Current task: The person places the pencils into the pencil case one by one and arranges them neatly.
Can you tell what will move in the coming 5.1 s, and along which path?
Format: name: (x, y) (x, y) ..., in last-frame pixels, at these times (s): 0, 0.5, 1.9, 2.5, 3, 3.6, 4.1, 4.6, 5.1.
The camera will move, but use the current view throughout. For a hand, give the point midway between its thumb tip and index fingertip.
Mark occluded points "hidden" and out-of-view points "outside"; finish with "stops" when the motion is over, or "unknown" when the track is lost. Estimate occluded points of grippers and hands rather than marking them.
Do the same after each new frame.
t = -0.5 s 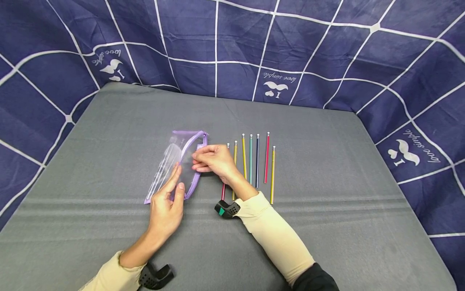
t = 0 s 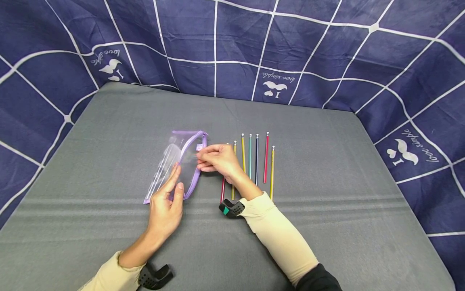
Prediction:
yellow pencil: (272, 174) (272, 174) (272, 174) (272, 174) (272, 174) (276, 176) (277, 176) (281, 172) (274, 165)
right hand: (193, 156) (206, 155) (244, 151) (263, 150) (271, 159) (270, 167) (271, 168) (275, 163) (269, 155)

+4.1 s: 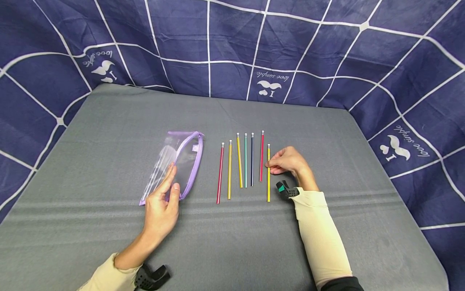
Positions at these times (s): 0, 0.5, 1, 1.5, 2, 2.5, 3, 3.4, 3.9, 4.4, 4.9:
yellow pencil: (269, 173) (272, 169) (265, 161) (255, 161) (252, 161) (247, 160) (234, 157) (223, 155) (212, 154) (202, 157) (192, 161)
right hand: (266, 167) (270, 162) (264, 154) (256, 153) (252, 153) (247, 153) (234, 150) (224, 149) (211, 148) (201, 149) (188, 158)

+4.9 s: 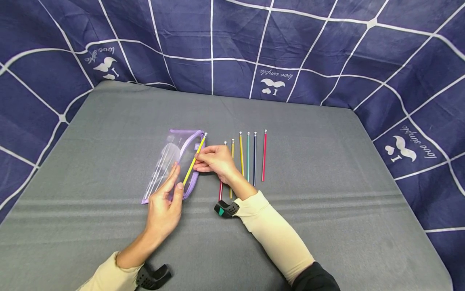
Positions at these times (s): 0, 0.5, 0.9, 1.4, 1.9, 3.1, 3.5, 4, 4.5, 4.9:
yellow pencil: (194, 161) (172, 168) (165, 174) (165, 174) (165, 174) hidden hidden hidden hidden hidden
right hand: (190, 157) (182, 161) (183, 160) (185, 158) (190, 157) (216, 152) (224, 149) (236, 145) (255, 142) (261, 146)

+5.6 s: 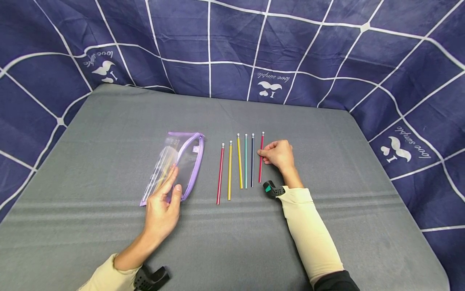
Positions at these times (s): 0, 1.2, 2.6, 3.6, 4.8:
red pencil: (262, 157) (259, 154) (240, 158) (211, 155) (170, 167)
right hand: (259, 152) (258, 149) (238, 152) (211, 150) (182, 163)

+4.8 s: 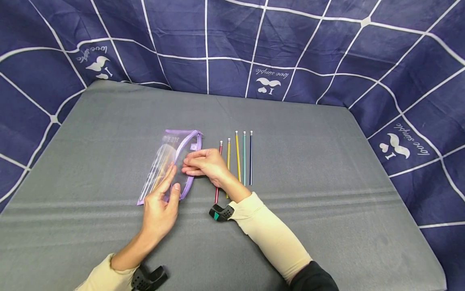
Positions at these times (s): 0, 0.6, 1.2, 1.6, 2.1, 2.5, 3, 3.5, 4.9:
right hand: (179, 161) (180, 160) (181, 159) (184, 159) (191, 157) (199, 156) (209, 154) (221, 151) (249, 153)

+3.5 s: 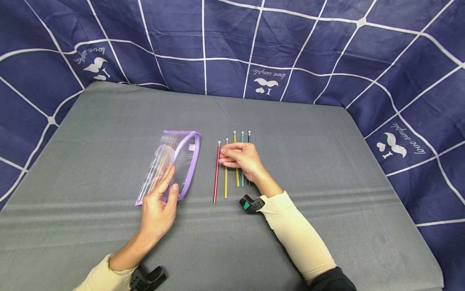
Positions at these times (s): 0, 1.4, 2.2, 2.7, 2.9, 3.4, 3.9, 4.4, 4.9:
dark blue pencil: (249, 138) (249, 159) (252, 160) (253, 158) (251, 158) (246, 156) (238, 154) (228, 153) (213, 152)
right hand: (218, 151) (246, 153) (250, 154) (251, 151) (249, 151) (244, 150) (236, 148) (226, 147) (211, 147)

